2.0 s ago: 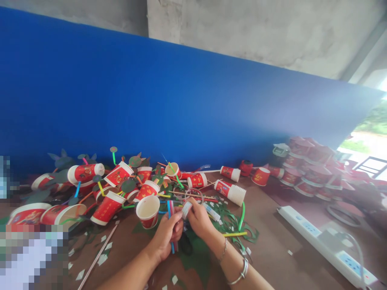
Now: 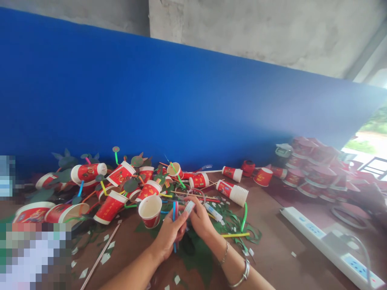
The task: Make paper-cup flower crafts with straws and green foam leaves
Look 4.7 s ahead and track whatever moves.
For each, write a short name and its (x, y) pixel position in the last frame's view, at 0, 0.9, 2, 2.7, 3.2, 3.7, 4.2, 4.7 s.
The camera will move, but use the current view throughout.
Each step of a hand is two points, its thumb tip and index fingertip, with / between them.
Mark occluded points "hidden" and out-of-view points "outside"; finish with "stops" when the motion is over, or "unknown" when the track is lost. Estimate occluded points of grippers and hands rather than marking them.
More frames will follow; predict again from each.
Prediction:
left hand: (188, 210)/(187, 212) (185, 209)/(186, 213) (187, 212)/(185, 220) (187, 216)/(190, 225) (186, 212)/(189, 223) (187, 213)/(190, 223) (182, 205)/(187, 208) (183, 204)/(180, 210)
right hand: (188, 209)/(183, 202) (185, 205)/(185, 208) (189, 205)/(188, 211) (188, 213)/(188, 212) (187, 213)/(188, 212) (187, 216)/(189, 213) (192, 202)/(196, 203) (183, 214)/(186, 211)

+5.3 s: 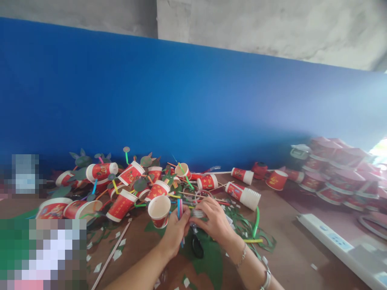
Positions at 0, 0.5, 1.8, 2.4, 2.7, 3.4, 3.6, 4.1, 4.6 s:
bundle of blue and pink straws: (181, 220) (181, 220) (185, 225) (187, 226) (188, 224) (184, 223) (183, 223) (182, 220) (191, 232)
small roll of clear tape: (199, 213) (200, 213) (207, 207) (205, 210) (204, 210) (206, 210) (206, 213) (207, 212) (211, 204)
left hand: (193, 208)/(187, 217) (193, 207)/(190, 213) (188, 205)/(195, 209) (196, 208)/(196, 219) (197, 212)/(197, 213) (189, 204)/(190, 217) (191, 205)/(189, 216) (193, 210)/(194, 211) (206, 220)/(208, 229)
right hand: (191, 218)/(193, 212) (192, 215)/(195, 212) (203, 204)/(199, 205) (197, 206)/(197, 209) (195, 208)/(194, 211) (198, 208)/(198, 213) (198, 212)/(196, 216) (200, 213)/(198, 217) (204, 201)/(202, 204)

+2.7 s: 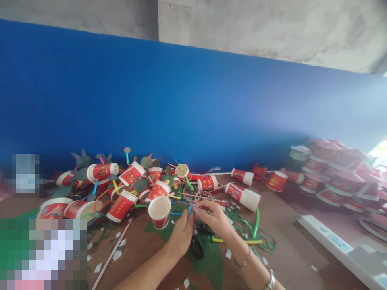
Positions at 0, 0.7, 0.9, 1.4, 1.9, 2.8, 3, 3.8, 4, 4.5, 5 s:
bundle of blue and pink straws: (188, 225) (184, 224) (183, 223) (182, 221) (192, 233) (189, 229) (189, 229) (190, 231) (190, 231) (191, 231) (190, 226)
small roll of clear tape: (204, 211) (206, 211) (206, 213) (207, 213) (211, 205) (206, 212) (206, 214) (205, 213) (206, 214) (205, 223) (201, 218)
left hand: (197, 212)/(197, 214) (189, 204)/(190, 218) (192, 205)/(189, 216) (194, 210)/(194, 212) (206, 220)/(209, 230) (201, 215)/(202, 227) (202, 214)/(201, 229) (203, 218)/(203, 233) (203, 218)/(203, 234) (201, 213)/(202, 226) (199, 213)/(199, 225)
right hand: (195, 209)/(195, 212) (198, 208)/(198, 214) (199, 213)/(197, 217) (200, 214)/(199, 218) (204, 202)/(202, 205) (197, 212)/(199, 219) (198, 214)/(199, 219) (195, 213)/(196, 214) (197, 214)/(198, 215) (197, 210)/(204, 218) (204, 220)/(196, 217)

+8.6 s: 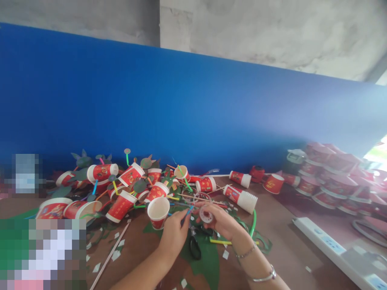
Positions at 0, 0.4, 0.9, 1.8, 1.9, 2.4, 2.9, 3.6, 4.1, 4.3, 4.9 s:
bundle of blue and pink straws: (184, 221) (184, 222) (183, 220) (180, 220) (180, 221) (181, 220) (181, 218) (184, 221) (186, 226) (188, 229) (192, 241)
left hand: (189, 214)/(194, 212) (186, 218)/(191, 214) (186, 214)/(188, 212) (187, 210)/(187, 220) (187, 210)/(188, 219) (188, 212)/(189, 217) (188, 208)/(187, 218) (191, 209)/(192, 216) (194, 214)/(194, 220) (197, 218)/(197, 226) (207, 236)/(204, 245)
right hand: (201, 208)/(196, 205) (201, 208)/(196, 205) (199, 209)/(195, 206) (195, 215)/(194, 205) (194, 215)/(193, 205) (195, 213)/(193, 204) (194, 212)/(194, 205) (198, 211)/(192, 203) (200, 224)/(193, 209) (198, 224)/(194, 207) (202, 230)/(193, 206)

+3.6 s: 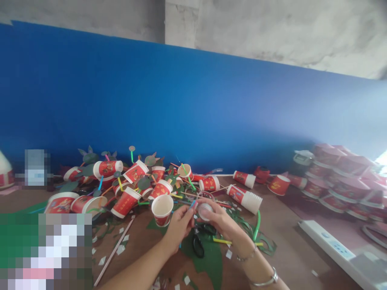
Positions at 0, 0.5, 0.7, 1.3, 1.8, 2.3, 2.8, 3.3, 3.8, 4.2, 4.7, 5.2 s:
bundle of blue and pink straws: (187, 219) (189, 224) (192, 227) (196, 240) (194, 239) (194, 242) (189, 234) (185, 229) (186, 223) stops
left hand: (195, 207)/(195, 215) (198, 212)/(197, 219) (201, 217)/(200, 225) (210, 235)/(208, 244) (210, 233)/(204, 242) (213, 236)/(204, 248) (203, 219)/(200, 229) (197, 210)/(191, 218) (194, 208)/(190, 216) (194, 210)/(190, 219) (192, 206)/(191, 215) (192, 205)/(190, 214)
right hand: (202, 210)/(196, 202) (203, 223)/(197, 207) (202, 223)/(197, 206) (206, 229)/(196, 205) (200, 214)/(199, 206) (198, 207)/(195, 202) (197, 218)/(195, 195) (199, 218)/(193, 200) (206, 214)/(195, 198) stops

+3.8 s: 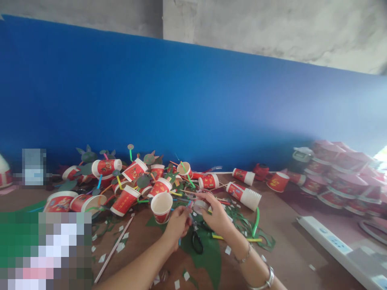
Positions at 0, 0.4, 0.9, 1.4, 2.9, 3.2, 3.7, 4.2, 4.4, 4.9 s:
bundle of blue and pink straws: (186, 221) (186, 221) (185, 220) (185, 218) (192, 231) (192, 231) (187, 231) (185, 213) stops
small roll of clear tape: (201, 207) (200, 205) (200, 206) (200, 205) (203, 212) (201, 214) (205, 214) (199, 213) stops
left hand: (193, 205)/(190, 213) (194, 208)/(190, 216) (191, 204)/(190, 212) (192, 202)/(190, 211) (204, 222)/(202, 231) (205, 229)/(202, 237) (204, 219)/(197, 230) (193, 205)/(192, 212) (194, 206)/(193, 211) (193, 206)/(192, 214)
right hand: (205, 211)/(195, 196) (203, 210)/(194, 201) (203, 211)/(193, 201) (204, 210)/(193, 199) (206, 212)/(199, 204) (198, 212)/(195, 207) (202, 212)/(198, 205) (198, 207)/(194, 202) (197, 214)/(193, 209) (195, 212)/(195, 212)

